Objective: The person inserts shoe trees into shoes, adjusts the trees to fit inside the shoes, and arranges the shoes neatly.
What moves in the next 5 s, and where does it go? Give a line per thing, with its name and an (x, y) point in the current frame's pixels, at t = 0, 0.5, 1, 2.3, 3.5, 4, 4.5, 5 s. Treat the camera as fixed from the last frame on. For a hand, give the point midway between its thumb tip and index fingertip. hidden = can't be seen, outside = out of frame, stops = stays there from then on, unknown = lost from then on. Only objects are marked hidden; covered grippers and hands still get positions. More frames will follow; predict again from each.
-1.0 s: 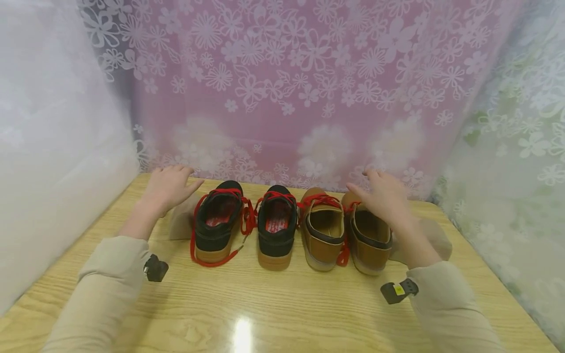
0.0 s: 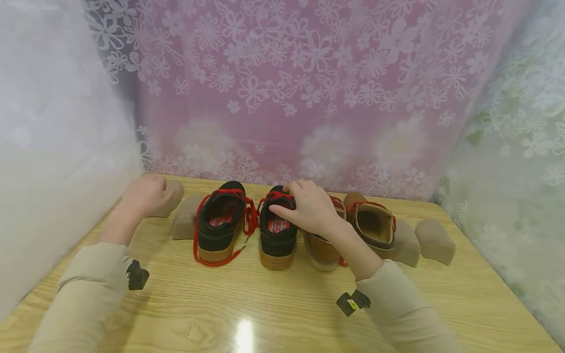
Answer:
beige shoe tree: (171, 196) (171, 196) (171, 196) (174, 195) (172, 199) (171, 194) (166, 187) (174, 184)
left hand: (175, 192) (171, 195) (173, 201) (178, 204) (174, 206) (170, 199) (167, 192) (172, 191)
right hand: (284, 200) (254, 216) (238, 228) (235, 234) stops

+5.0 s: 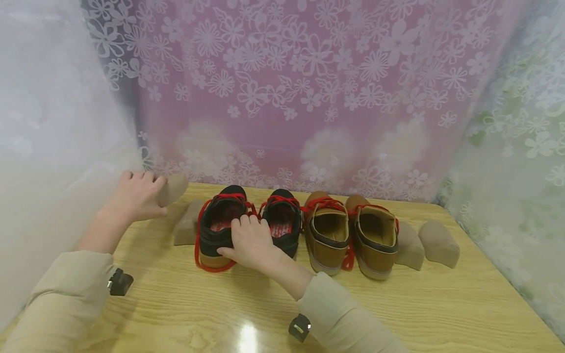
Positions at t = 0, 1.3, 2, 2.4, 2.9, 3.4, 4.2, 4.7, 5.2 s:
beige shoe tree: (173, 188) (198, 193) (201, 201) (207, 206) (210, 211) (213, 219) (215, 222) stops
left hand: (172, 196) (196, 199) (196, 208) (200, 213) (202, 219) (207, 224) stops

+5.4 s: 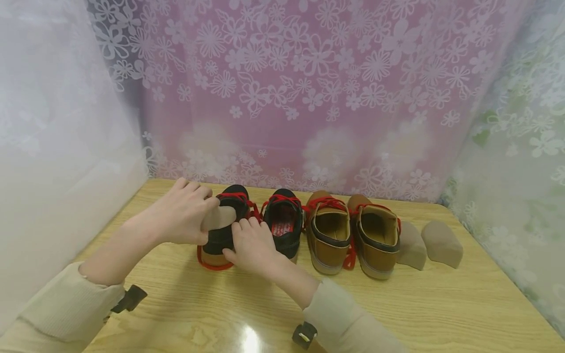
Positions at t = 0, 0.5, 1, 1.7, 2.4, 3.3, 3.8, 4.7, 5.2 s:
beige shoe tree: (220, 218) (222, 215) (222, 216) (224, 214) (229, 210) stops
left hand: (213, 221) (216, 220) (217, 221) (220, 218) (227, 214) (230, 215) (230, 215) (231, 215) (238, 208)

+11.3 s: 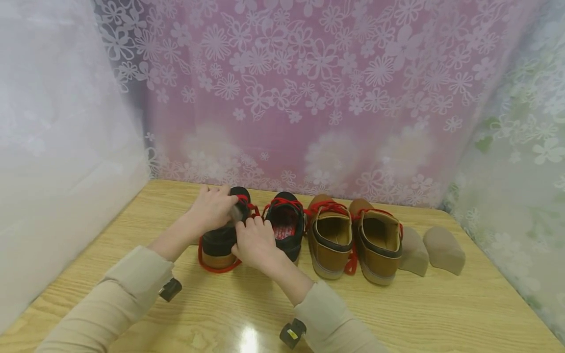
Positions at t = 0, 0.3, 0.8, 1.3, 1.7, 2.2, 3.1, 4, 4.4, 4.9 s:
left hand: (240, 210) (239, 210) (238, 207) (240, 207) (239, 205) (240, 206) (240, 205) (237, 212) (230, 208) (214, 201)
right hand: (246, 239) (246, 239) (246, 240) (246, 240) (246, 239) (246, 240) (247, 242) (245, 245) (247, 241) (263, 237)

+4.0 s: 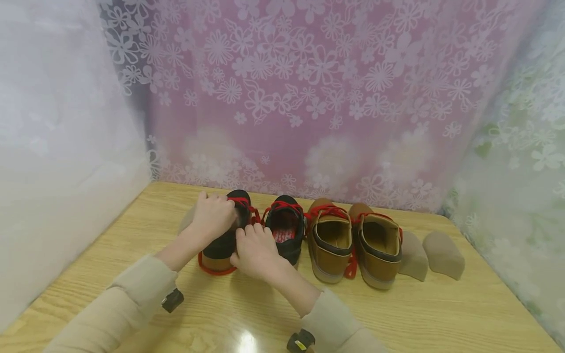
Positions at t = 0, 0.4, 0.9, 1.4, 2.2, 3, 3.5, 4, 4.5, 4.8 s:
beige shoe tree: (187, 220) (187, 220) (187, 220) (187, 220) (187, 220) (201, 224) (201, 222) stops
left hand: (237, 215) (231, 211) (215, 204) (200, 206) (200, 228) (205, 233) (206, 233) (206, 234) (202, 233) (202, 234)
right hand: (245, 247) (247, 243) (263, 240) (282, 237) (297, 244) (298, 250) (301, 251) stops

